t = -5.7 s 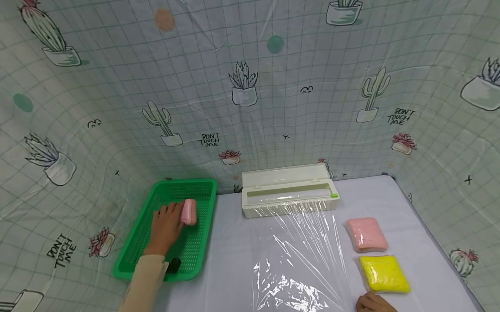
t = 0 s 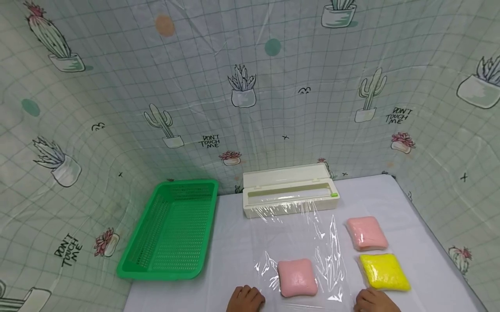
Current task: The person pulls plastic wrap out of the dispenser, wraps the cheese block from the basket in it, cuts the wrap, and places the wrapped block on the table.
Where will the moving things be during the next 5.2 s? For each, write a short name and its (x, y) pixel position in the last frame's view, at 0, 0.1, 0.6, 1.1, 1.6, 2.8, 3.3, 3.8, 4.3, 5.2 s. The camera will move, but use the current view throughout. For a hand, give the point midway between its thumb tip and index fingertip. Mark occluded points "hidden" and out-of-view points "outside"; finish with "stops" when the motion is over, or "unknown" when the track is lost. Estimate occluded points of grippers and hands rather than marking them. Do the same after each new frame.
pink cheese block: (297, 277) (297, 277) (297, 277) (297, 277) (295, 274) (295, 268) (294, 256) (290, 247) (290, 241) (288, 232)
clear plastic wrap sheet: (298, 258) (298, 257) (298, 250) (299, 249) (296, 249) (294, 243) (293, 237) (291, 236) (291, 232) (291, 229)
left hand: (268, 305) (266, 299) (265, 281) (265, 279) (289, 287) (289, 271) (287, 257) (285, 237) (287, 241) (286, 232)

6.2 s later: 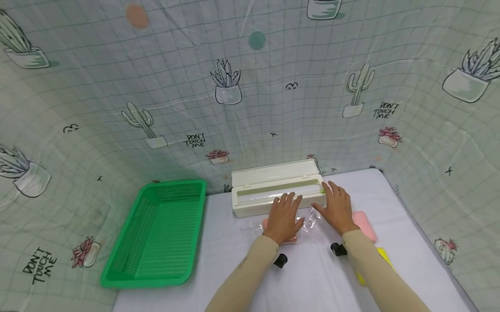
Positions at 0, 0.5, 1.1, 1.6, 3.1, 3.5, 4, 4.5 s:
green sliding cutter tab: (323, 191) (323, 191) (323, 191) (323, 191) (322, 193) (317, 192) (297, 195) (286, 197)
left hand: (303, 206) (314, 202) (320, 195) (322, 194) (315, 192) (312, 191) (293, 194) (284, 195)

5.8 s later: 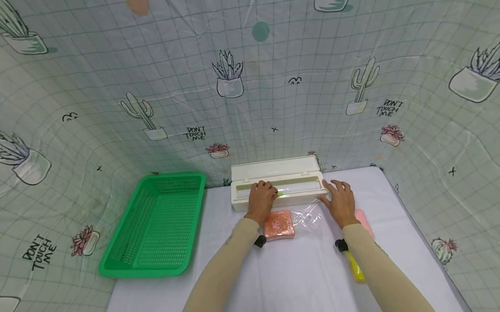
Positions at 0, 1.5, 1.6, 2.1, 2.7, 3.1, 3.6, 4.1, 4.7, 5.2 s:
clear plastic wrap sheet: (284, 222) (284, 222) (284, 222) (284, 222) (281, 222) (282, 221) (281, 224) (282, 224) (280, 226) (280, 243)
green sliding cutter tab: (279, 194) (239, 199) stops
left hand: (279, 192) (238, 197) (237, 197) (237, 198) (242, 206) (249, 210) (248, 223) (245, 219) (273, 227) (269, 227)
right hand: (322, 188) (322, 187) (321, 187) (321, 187) (323, 192) (320, 199) (319, 212) (317, 206) (286, 228) (290, 238)

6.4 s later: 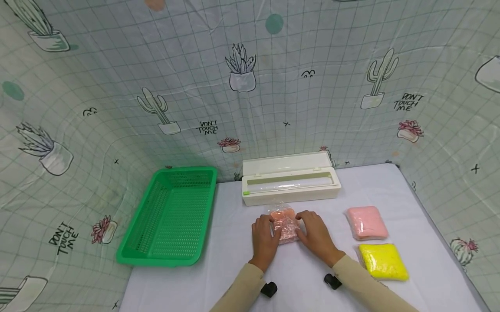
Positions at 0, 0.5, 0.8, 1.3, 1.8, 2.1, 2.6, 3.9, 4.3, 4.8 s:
pink cheese block: (284, 225) (283, 226) (285, 228) (287, 235) (286, 235) (286, 238) (287, 238) (287, 236) (291, 230) (292, 233)
clear plastic wrap sheet: (284, 224) (283, 222) (285, 225) (286, 230) (285, 230) (286, 236) (287, 238) (287, 236) (291, 230) (292, 233)
left hand: (280, 223) (286, 232) (285, 236) (276, 221) (274, 212) (281, 223) (283, 232) (291, 244) (286, 233) (278, 223)
right hand: (297, 222) (291, 231) (291, 235) (290, 214) (286, 212) (291, 222) (292, 233) (297, 224) (297, 219) (299, 217)

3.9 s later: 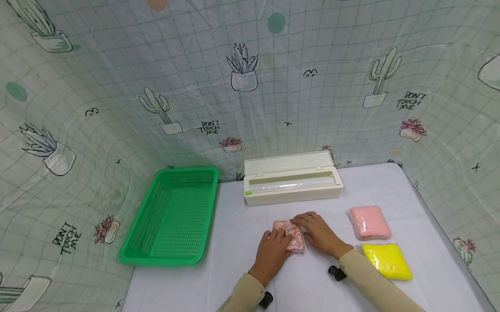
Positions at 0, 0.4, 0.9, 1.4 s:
left hand: (292, 243) (288, 233) (280, 222) (285, 232)

